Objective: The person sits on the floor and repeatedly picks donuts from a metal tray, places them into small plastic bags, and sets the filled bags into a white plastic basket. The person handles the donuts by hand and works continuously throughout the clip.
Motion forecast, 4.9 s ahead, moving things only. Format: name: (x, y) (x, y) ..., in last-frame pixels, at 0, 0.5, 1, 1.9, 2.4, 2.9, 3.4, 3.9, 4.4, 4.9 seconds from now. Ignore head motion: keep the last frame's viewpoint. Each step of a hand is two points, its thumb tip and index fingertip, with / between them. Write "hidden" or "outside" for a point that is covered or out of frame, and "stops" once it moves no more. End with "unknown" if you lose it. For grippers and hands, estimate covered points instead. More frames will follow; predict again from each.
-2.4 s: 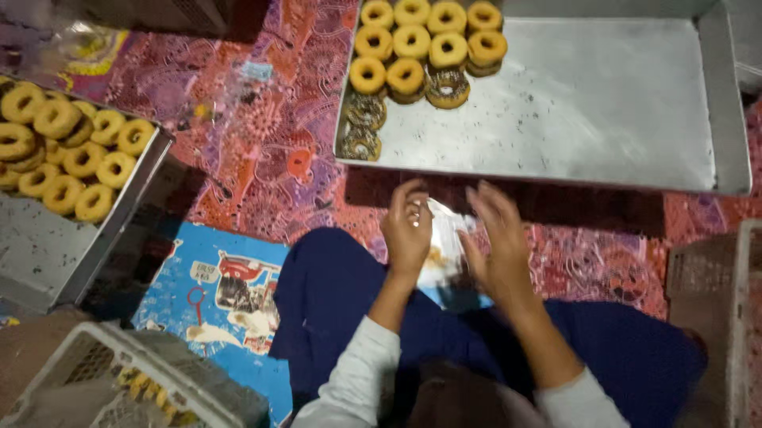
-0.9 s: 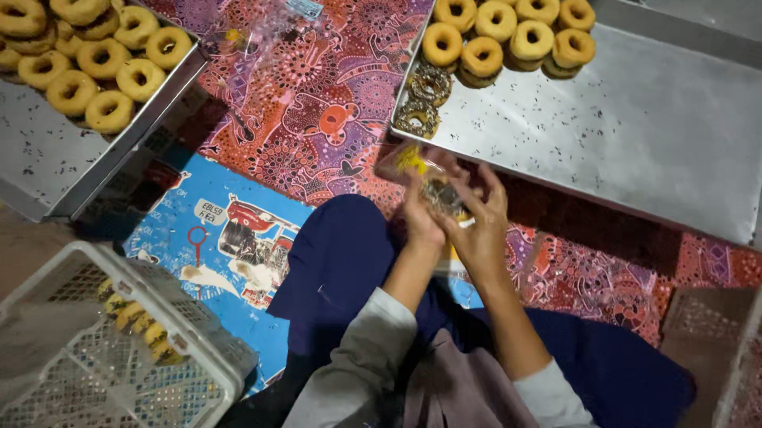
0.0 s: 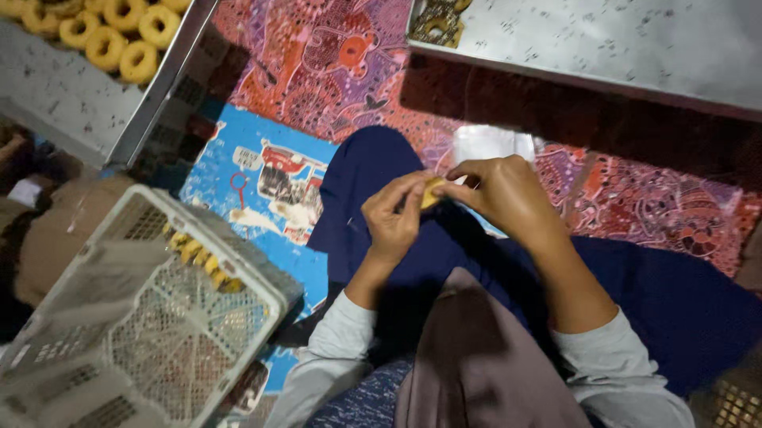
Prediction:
chocolate sprinkle donut: (431, 193) (401, 210) (401, 194) (392, 153) (531, 160) (555, 188) stops
chocolate sprinkle donut: (436, 32) (436, 32) (436, 32) (436, 32) (436, 32) (436, 32) (436, 32) (435, 39) (451, 95) (470, 72)
clear plastic bag with yellow logo: (431, 193) (403, 208) (401, 196) (389, 158) (530, 161) (556, 188) stops
clear plastic bag with yellow logo: hidden hidden hidden hidden hidden (490, 146) (490, 104) (378, 98) (399, 89) (450, 75)
left hand: (419, 182)/(424, 176) (390, 176)/(398, 172) (384, 182)/(377, 165) (358, 185)/(362, 194) (490, 154)/(486, 145) (495, 147)/(488, 126) (489, 146)/(477, 115) (355, 84)/(355, 70) (356, 85)/(383, 62) (472, 112)/(437, 88)
right hand: (448, 188)/(455, 172) (405, 188)/(393, 166) (422, 205)/(414, 181) (424, 180)/(428, 179) (540, 154)/(540, 152) (501, 145)/(500, 140) (492, 137)/(508, 101) (454, 59)/(437, 1) (457, 133)/(461, 75) (468, 102)/(479, 50)

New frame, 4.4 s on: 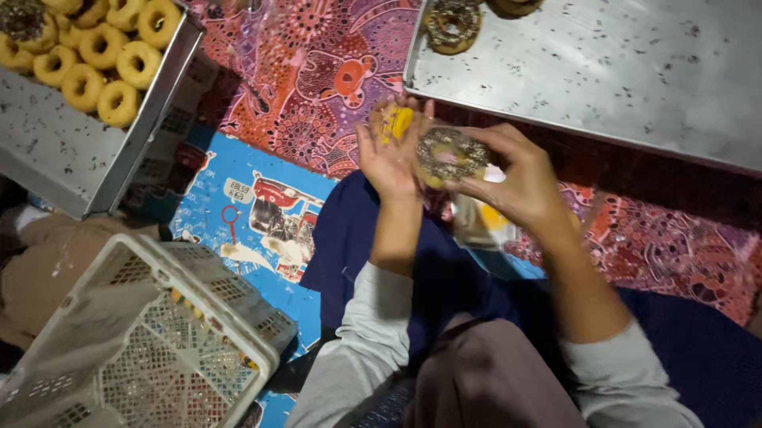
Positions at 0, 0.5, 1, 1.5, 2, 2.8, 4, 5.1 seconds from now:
chocolate sprinkle donut: (451, 157) (472, 133) (426, 195) (391, 261) (400, 230) (398, 257) (416, 259) (425, 247)
clear plastic bag with yellow logo: (396, 128) (452, 131) (416, 191) (390, 252) (398, 219) (401, 244) (417, 247) (426, 247)
left hand: (351, 124)/(380, 100) (474, 169)/(437, 140) (435, 225)/(426, 204) (373, 216)/(379, 208) (376, 228)/(380, 216) (388, 233)/(390, 228) (404, 228)/(402, 228) (412, 244)/(402, 257)
right hand: (458, 190)/(463, 129) (469, 157)/(482, 106) (444, 208)/(441, 169) (390, 244)/(386, 228) (439, 238)/(428, 210) (440, 210)/(426, 212) (472, 231)/(469, 211) (452, 255)/(455, 253)

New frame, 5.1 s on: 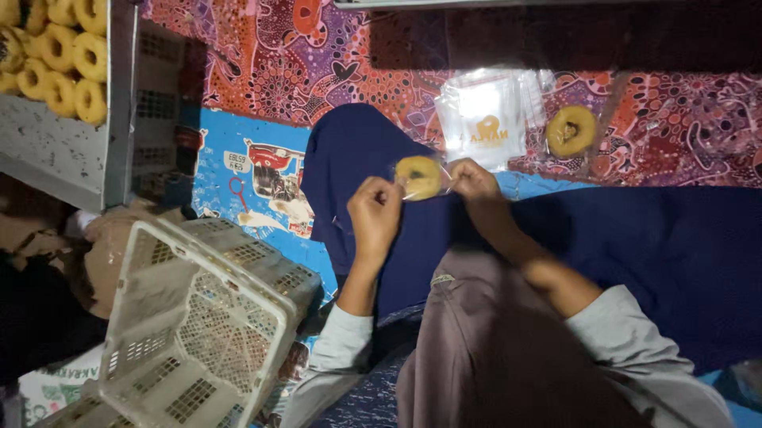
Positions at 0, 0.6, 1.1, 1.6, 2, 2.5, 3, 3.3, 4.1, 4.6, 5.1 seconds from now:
chocolate sprinkle donut: (418, 177) (578, 130) stops
chocolate sprinkle donut: hidden hidden hidden outside outside outside (386, 31) (383, 103) (369, 180) (377, 188) (372, 187)
clear plastic bag with yellow logo: (420, 177) (578, 130) stops
clear plastic bag with yellow logo: (485, 125) (493, 117) (486, 104) (439, 65) (354, 41) (345, 43) (383, 13) (388, 93) (381, 174) (382, 175) (375, 182)
left hand: (400, 177)/(394, 192) (485, 95)/(484, 84) (472, 82)/(450, 40) (468, 109)/(464, 93) (311, 28)/(307, 18) (302, 51)/(321, 22) (393, 70)/(403, 31) (402, 138)/(385, 115) (361, 164)/(363, 151) (334, 166)/(348, 152) (353, 196)/(359, 207)
right hand: (451, 180)/(454, 177) (595, 106)/(617, 84) (498, 90)/(501, 66) (467, 79)/(461, 41) (407, 3)/outside (405, 29)/outside (396, 58)/outside (418, 119)/(408, 75) (377, 141)/(353, 114) (399, 167)/(383, 161) (401, 168)/(410, 176)

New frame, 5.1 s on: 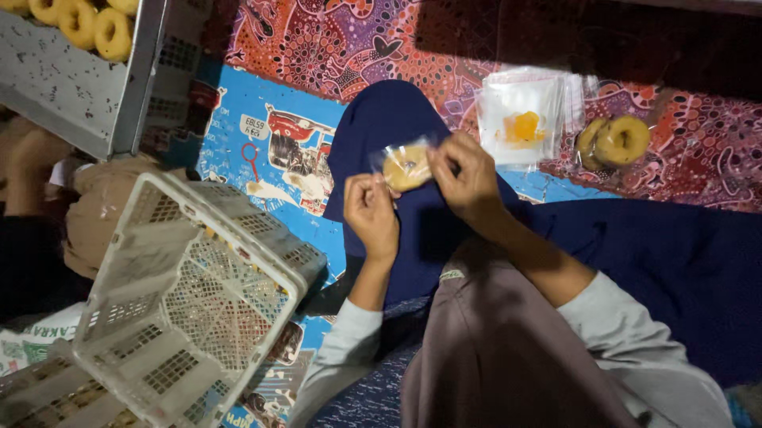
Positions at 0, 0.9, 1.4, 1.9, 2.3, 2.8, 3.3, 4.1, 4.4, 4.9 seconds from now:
chocolate sprinkle donut: (592, 141) (585, 142) (743, 203) outside hidden hidden hidden hidden hidden hidden
chocolate sprinkle donut: (621, 140) (590, 143) (750, 222) outside hidden hidden hidden hidden hidden hidden
chocolate sprinkle donut: (406, 168) (600, 141) outside outside hidden hidden hidden hidden hidden hidden
clear plastic bag with yellow logo: (589, 144) (586, 142) (746, 203) outside hidden hidden hidden hidden hidden hidden
clear plastic bag with yellow logo: (623, 141) (590, 143) (750, 222) outside hidden hidden hidden hidden hidden hidden
clear plastic bag with yellow logo: (405, 165) (590, 143) (758, 239) outside hidden hidden hidden hidden hidden hidden
clear plastic bag with yellow logo: (520, 121) (520, 121) (520, 121) (520, 121) (520, 121) (520, 121) (538, 115) (543, 98) (559, 31) outside
left hand: (382, 176)/(386, 188) (572, 128)/(576, 133) (693, 194)/(695, 166) (627, 165)/(624, 151) (493, 132)/(491, 129) (490, 110)/(487, 106) (520, 94)/(516, 85) (515, 70)/(514, 45) (561, 81)/(572, 63) outside
right hand: (436, 154)/(443, 163) (594, 126)/(623, 101) (744, 238)/(744, 186) outside outside outside outside (563, 77)/(569, 55) (559, 93)/(567, 42) outside

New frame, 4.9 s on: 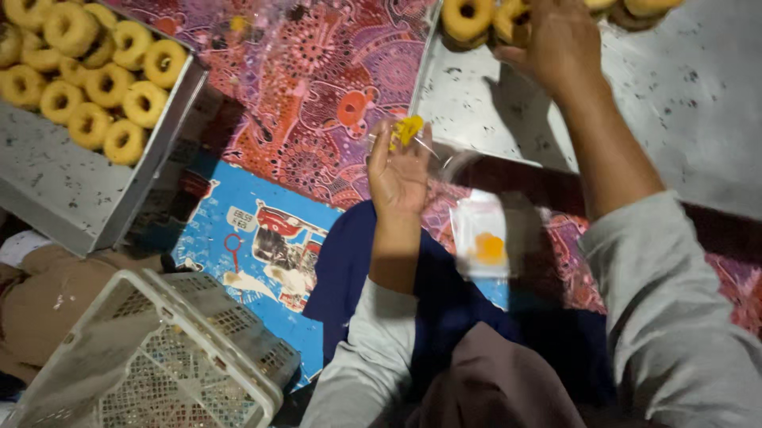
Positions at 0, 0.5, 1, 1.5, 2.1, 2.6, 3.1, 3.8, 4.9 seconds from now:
chocolate sprinkle donut: (518, 19) (500, 160) (465, 174) (467, 172) (429, 229) (395, 293) (392, 280) (381, 265) (563, 256)
clear plastic bag with yellow logo: (413, 140) (401, 135) (455, 158) (463, 166) (424, 228) (397, 282) (390, 268) (381, 265) (564, 256)
clear plastic bag with yellow logo: (482, 238) (482, 238) (482, 238) (482, 238) (482, 238) (482, 238) (482, 238) (482, 238) (505, 229)
left hand: (381, 131)/(387, 124) (364, 129)/(387, 119) (422, 162)/(448, 121) (489, 224)/(474, 215) (455, 263)/(451, 245) (381, 255)/(384, 243) (375, 266)/(376, 246) (359, 276)/(363, 283) (497, 213)/(492, 178)
right hand: (500, 50)/(521, 9) (504, 179)/(520, 115) (469, 204)/(488, 165) (472, 199)/(498, 159) (453, 241)/(454, 205) (408, 286)/(401, 270) (431, 263)/(431, 225) (421, 266)/(420, 266) (509, 217)/(510, 211)

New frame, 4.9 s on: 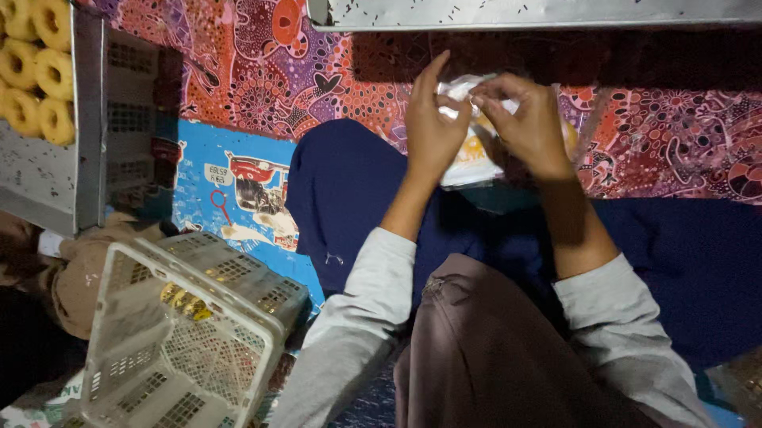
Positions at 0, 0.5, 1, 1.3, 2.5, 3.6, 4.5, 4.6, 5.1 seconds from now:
chocolate sprinkle donut: hidden hidden outside (399, 45) (346, 222) (373, 222) (413, 162) (464, 139) (574, 120)
clear plastic bag with yellow logo: (469, 119) (425, 75) (316, 60) (318, 52) (344, 206) (372, 212) (415, 163) (464, 140) (576, 120)
clear plastic bag with yellow logo: hidden hidden (458, 133) (458, 133) (458, 133) (458, 133) (458, 133) (458, 133) (475, 127)
left hand: (462, 102)/(447, 58) (432, 103)/(379, 75) (278, 60)/(305, 46) (285, 55)/(313, 34) (333, 180)/(340, 171) (342, 179)/(358, 176) (401, 180)/(398, 183) (436, 161)/(430, 161) (470, 111)/(478, 96)
right hand: (480, 104)/(480, 95) (452, 109)/(453, 66) outside (416, 73)/outside (361, 204)/(379, 202) (385, 184)/(376, 182) (451, 153)/(450, 143) (475, 130)/(478, 114) (518, 79)/(567, 43)

